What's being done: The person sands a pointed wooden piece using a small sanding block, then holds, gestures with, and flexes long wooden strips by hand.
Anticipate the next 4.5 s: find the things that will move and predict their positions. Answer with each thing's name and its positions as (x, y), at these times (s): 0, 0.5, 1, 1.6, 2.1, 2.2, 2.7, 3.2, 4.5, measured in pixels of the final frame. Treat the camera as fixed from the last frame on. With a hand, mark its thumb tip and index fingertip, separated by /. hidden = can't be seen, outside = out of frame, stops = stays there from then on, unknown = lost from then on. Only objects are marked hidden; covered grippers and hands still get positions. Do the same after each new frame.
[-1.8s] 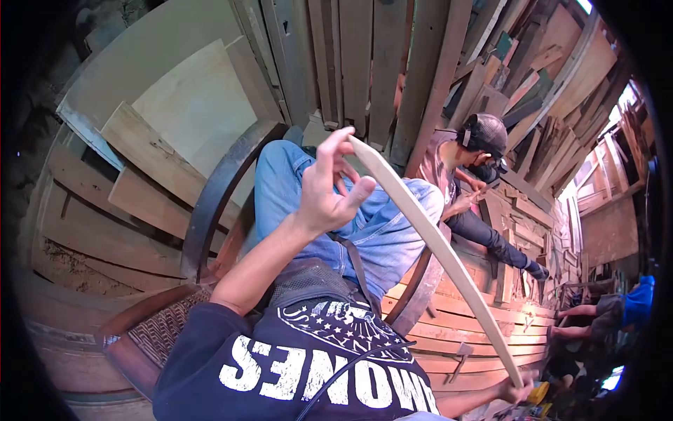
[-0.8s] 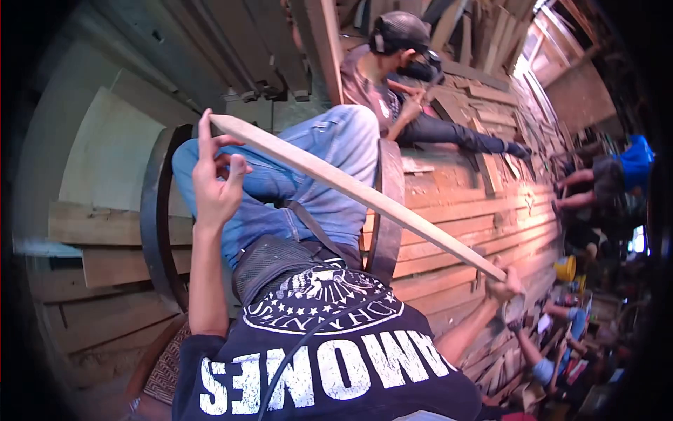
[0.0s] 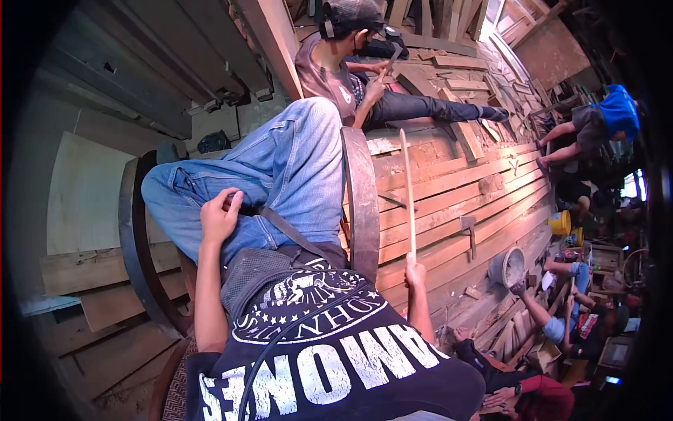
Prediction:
long pointed wooden strip: (410, 210) hidden hidden hidden (429, 244) (438, 250) (509, 227) (501, 229) (488, 225)

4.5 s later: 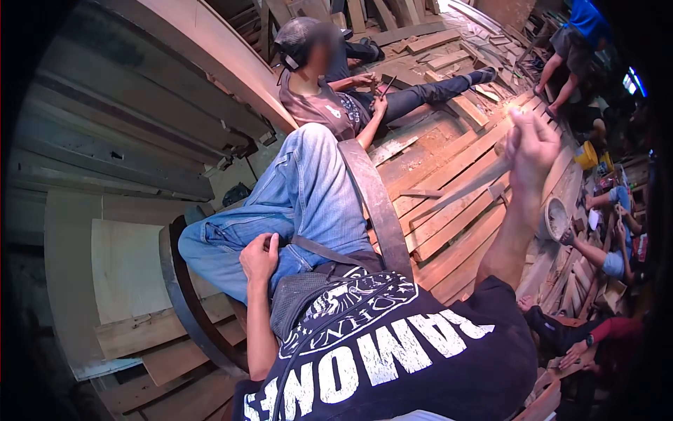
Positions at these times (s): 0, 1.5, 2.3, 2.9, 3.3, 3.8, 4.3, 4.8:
long pointed wooden strip: (484, 177) (470, 190) (430, 146) (485, 154) (475, 31) (422, 2) (413, 5) (406, 17)
left hand: (275, 235)/(270, 236) (276, 235)/(271, 237) (274, 235)/(270, 236) (252, 205)/(254, 209) stops
right hand: (525, 107)/(529, 137) (491, 142)/(508, 167) (410, 153)/(415, 164) (457, 124)/(467, 131) (437, 35)/(441, 39) (404, 13)/(409, 12) (404, 18)/(397, 16) (402, 25)/(393, 21)

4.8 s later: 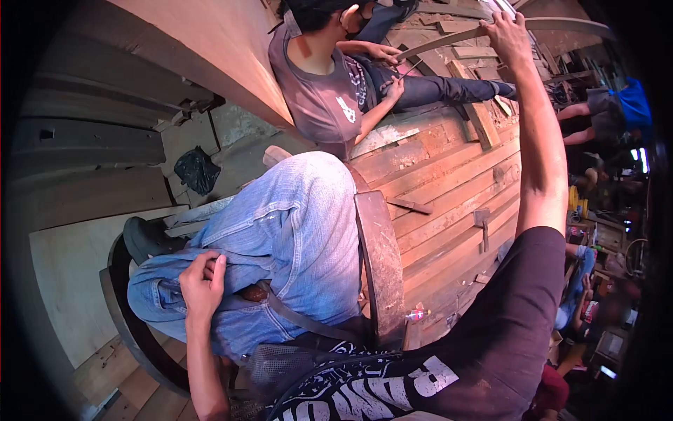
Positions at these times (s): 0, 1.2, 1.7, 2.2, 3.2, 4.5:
long pointed wooden strip: (505, 26) (514, 46) (544, 50) (551, 56) (580, 110) (591, 172)
left hand: (222, 258)/(215, 256) (222, 257)/(216, 255) (221, 258)/(216, 258) (222, 259)/(216, 261) (225, 268)/(218, 265) (227, 273)/(220, 268)
right hand: (494, 33)/(483, 19) (495, 42)/(490, 36) (491, 45)/(492, 42) (487, 45)/(493, 46) (521, 75)/(525, 79) (619, 167)/(617, 164)

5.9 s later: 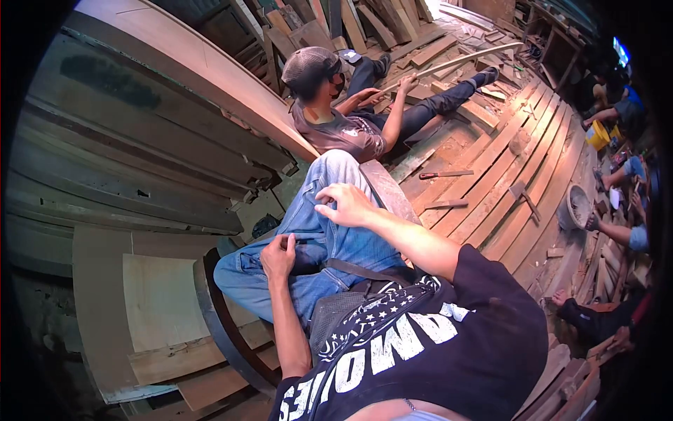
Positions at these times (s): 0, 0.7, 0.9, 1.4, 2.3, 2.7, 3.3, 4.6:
left hand: (292, 235)/(288, 239) (292, 235)/(288, 238) (293, 235)/(287, 238) (292, 235)/(287, 238) (292, 235)/(288, 239) (288, 227)/(299, 227) (352, 404)/(370, 374) (191, 280)/(198, 288)
right hand: (319, 210)/(320, 201) (318, 216)/(320, 207) (318, 217)/(320, 208) (318, 218)/(320, 209) (318, 217)/(320, 208) (319, 213)/(321, 204) (319, 212)/(320, 203) (382, 111)/(385, 96)

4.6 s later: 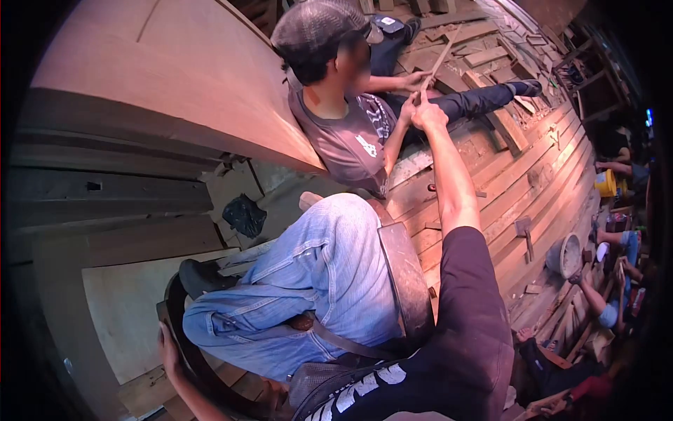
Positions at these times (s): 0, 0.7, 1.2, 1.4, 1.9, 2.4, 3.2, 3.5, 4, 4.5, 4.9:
left hand: (159, 321)/(167, 319) (157, 321)/(170, 321) (157, 317)/(168, 318) (159, 317)/(171, 321) (161, 320)/(168, 314) (163, 320)/(168, 316) (171, 306)/(157, 295) stops
right hand: (416, 112)/(424, 91) (418, 98)/(430, 78) (397, 106)/(409, 89) (367, 139)/(369, 135) unknown

